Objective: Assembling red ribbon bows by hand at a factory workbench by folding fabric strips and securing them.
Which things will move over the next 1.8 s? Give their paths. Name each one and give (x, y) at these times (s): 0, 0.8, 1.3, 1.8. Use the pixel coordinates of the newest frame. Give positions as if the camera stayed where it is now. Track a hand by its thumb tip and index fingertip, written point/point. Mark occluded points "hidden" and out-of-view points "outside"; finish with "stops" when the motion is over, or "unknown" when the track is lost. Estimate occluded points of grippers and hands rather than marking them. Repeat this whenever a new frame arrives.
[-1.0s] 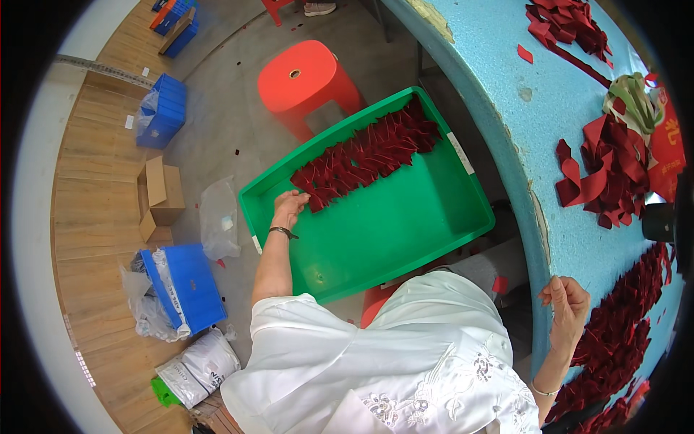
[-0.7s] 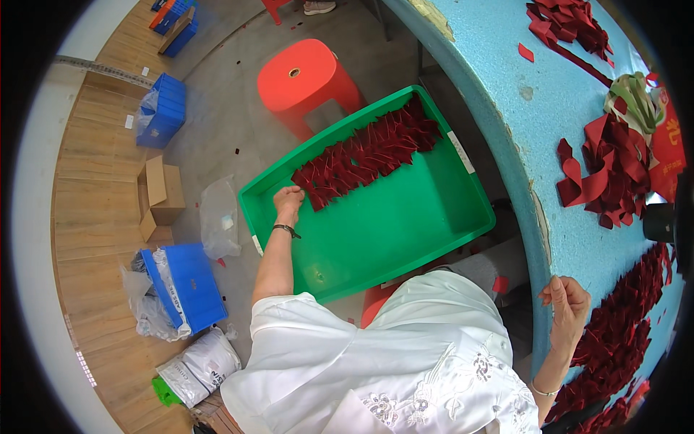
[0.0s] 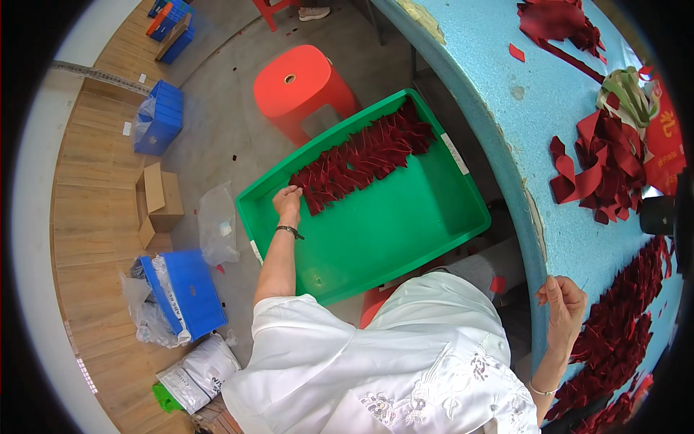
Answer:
left hand: (299, 187)/(296, 186) (309, 187)/(309, 171) (304, 185)/(301, 170) (310, 194)/(307, 191)

